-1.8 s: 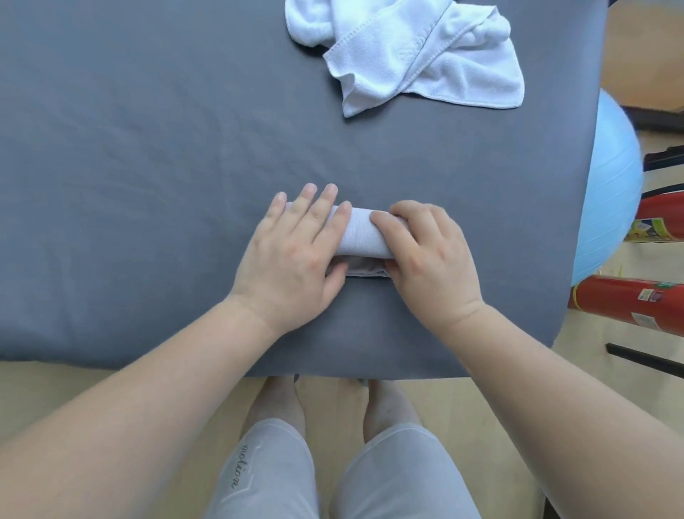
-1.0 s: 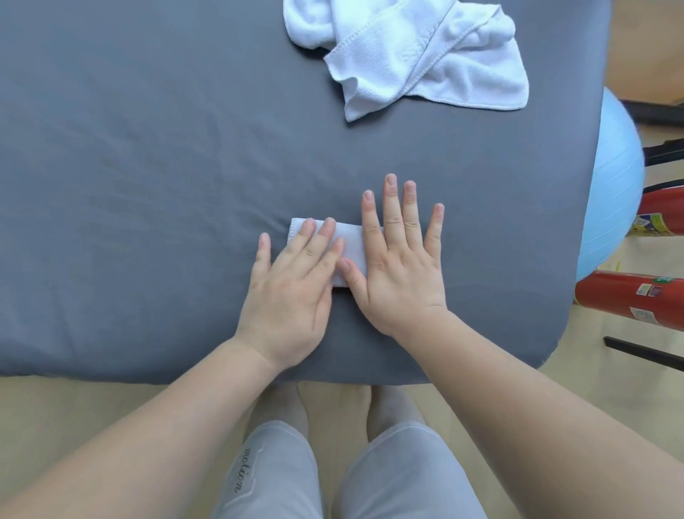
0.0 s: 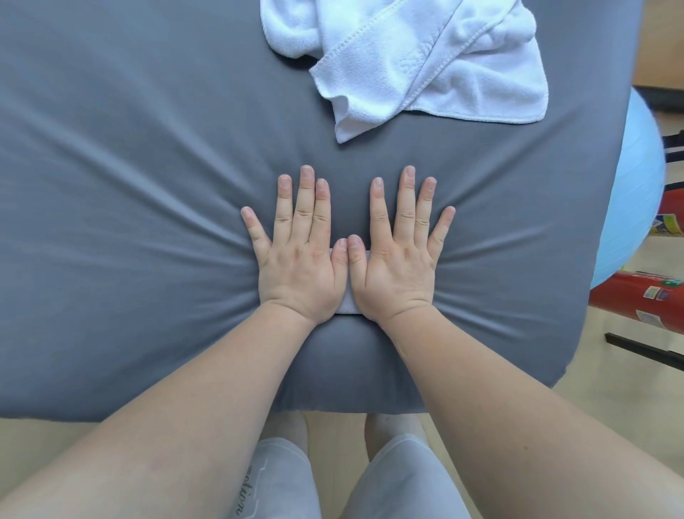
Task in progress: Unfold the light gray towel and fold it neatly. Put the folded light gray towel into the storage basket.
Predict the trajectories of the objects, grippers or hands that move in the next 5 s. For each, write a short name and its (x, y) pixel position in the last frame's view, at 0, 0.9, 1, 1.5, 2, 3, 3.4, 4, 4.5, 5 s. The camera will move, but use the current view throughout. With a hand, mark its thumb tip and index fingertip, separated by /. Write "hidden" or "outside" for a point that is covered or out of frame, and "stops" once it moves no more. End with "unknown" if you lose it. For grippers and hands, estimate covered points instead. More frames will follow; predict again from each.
light gray towel: (348, 287) (354, 353) (373, 394) outside hidden outside outside outside outside outside
left hand: (337, 239)/(314, 183) (327, 371)/(313, 336) (338, 412)/(305, 354) outside unknown
right hand: (355, 238)/(381, 181) (381, 360)/(391, 323) (409, 399)/(417, 324) outside/(236, 467) unknown

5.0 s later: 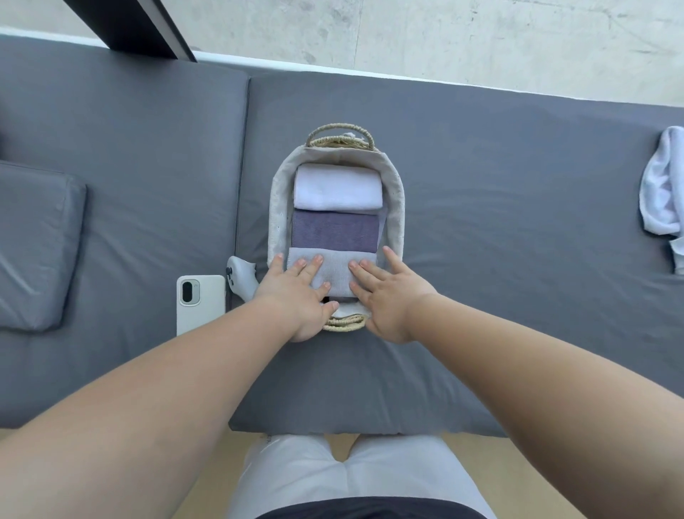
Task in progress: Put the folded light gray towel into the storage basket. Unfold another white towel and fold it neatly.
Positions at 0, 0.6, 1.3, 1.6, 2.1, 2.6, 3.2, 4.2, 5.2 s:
white towel: (666, 193) (666, 193) (666, 193) (666, 193) (666, 193) (667, 201) (671, 232) (645, 359) outside
left hand: (335, 299)/(329, 276) (365, 334)/(342, 310) (530, 444)/(497, 387) (665, 392)/(630, 344) outside outside/(677, 223) (664, 302)/(672, 310) (598, 380)/(587, 352) outside
right hand: (361, 311)/(351, 276) (421, 335)/(400, 289) (612, 450)/(601, 394) outside outside outside outside outside outside

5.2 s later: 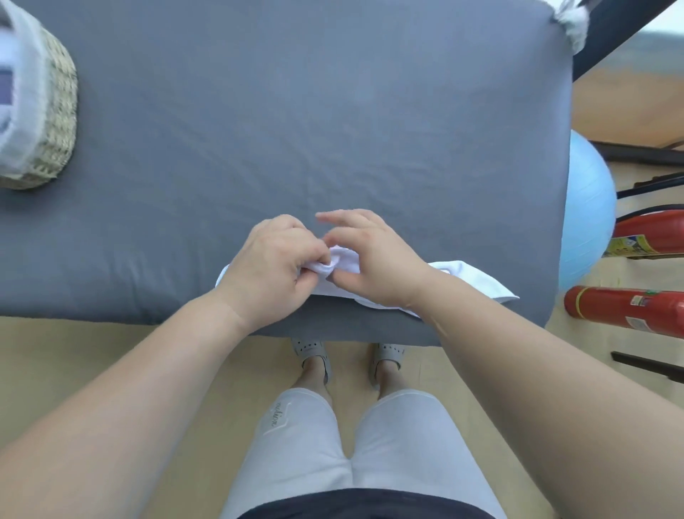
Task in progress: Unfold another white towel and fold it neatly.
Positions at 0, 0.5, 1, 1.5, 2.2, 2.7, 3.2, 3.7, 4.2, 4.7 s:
white towel: (344, 268) (343, 326) (361, 319) (374, 290) (359, 214) (354, 205) (361, 211) (361, 210) (336, 209) (301, 191)
left hand: (305, 263)/(322, 269) (227, 292)/(220, 295) (161, 271)/(177, 271) (240, 228)/(247, 237) (358, 182)/(346, 138) (428, 250)/(412, 197) (401, 234)/(388, 195) (270, 252)/(237, 257) (231, 283)/(230, 279) (159, 252)/(163, 245)
right hand: (332, 273)/(321, 254) (412, 355)/(437, 345) (540, 340)/(541, 346) (532, 240)/(527, 252) (490, 152)/(514, 143) (469, 273)/(470, 265) (439, 250)/(447, 239) (262, 216)/(260, 201) (216, 222)/(229, 198) (176, 156)/(189, 137)

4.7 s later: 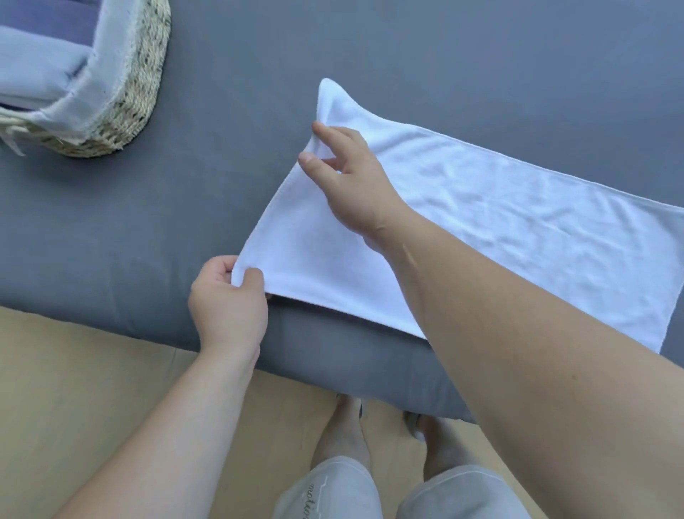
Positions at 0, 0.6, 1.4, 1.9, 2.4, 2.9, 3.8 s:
white towel: (460, 230) (515, 263) (582, 284) (589, 290) outside (622, 294) (601, 282)
left hand: (249, 277)/(254, 267) (426, 338)/(435, 341) (542, 373)/(543, 370) (588, 387)/(591, 383) (671, 408)/outside (673, 398)/(626, 397) (571, 243)/(537, 165)
right hand: (304, 154)/(316, 129) (494, 187)/(478, 166) (610, 229)/(600, 206) outside/(677, 250) outside (678, 281)/outside (568, 296)/(614, 255)

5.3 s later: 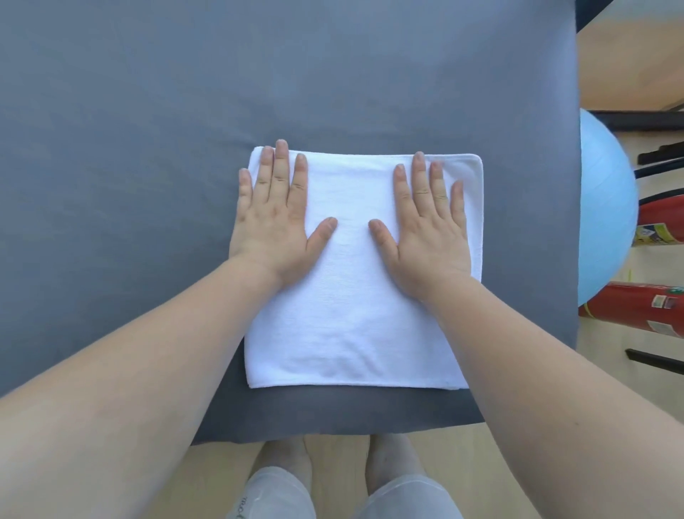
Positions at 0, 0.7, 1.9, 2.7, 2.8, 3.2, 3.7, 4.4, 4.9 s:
left hand: (330, 215)/(294, 157) (288, 164)/(292, 158) (243, 319)/(262, 318) (339, 267)/(323, 215) (340, 278)/(317, 223) (339, 290)/(285, 215) (323, 283)/(280, 215) (276, 276)/(264, 225) (297, 279)/(289, 210)
right hand: (377, 220)/(405, 167) (442, 184)/(439, 175) (474, 318)/(460, 320) (355, 263)/(361, 215) (353, 273)/(360, 224) (384, 286)/(428, 226) (384, 281)/(428, 222) (324, 281)/(368, 222) (329, 276)/(365, 221)

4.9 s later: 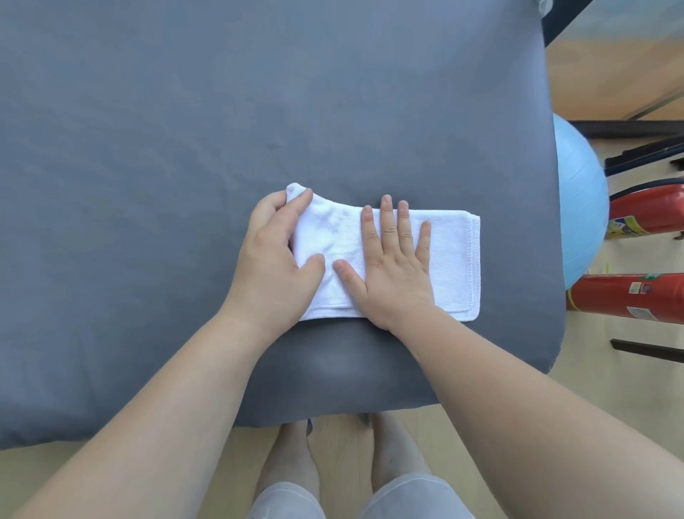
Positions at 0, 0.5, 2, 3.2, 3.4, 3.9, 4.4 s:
white towel: (369, 260) (411, 253) (421, 263) (390, 286) (394, 245) (387, 260) (380, 261)
left hand: (314, 254)/(306, 192) (482, 254)/(486, 199) (443, 285)/(410, 228) (378, 260)/(380, 243) (352, 232)/(369, 216) (391, 305)/(372, 241) (371, 274)/(373, 230)
right hand: (340, 257)/(371, 207) (505, 239)/(479, 229) (443, 255)/(434, 219) (429, 270)/(422, 242) (440, 241)/(432, 224) (424, 300)/(417, 246) (390, 227)/(405, 184)

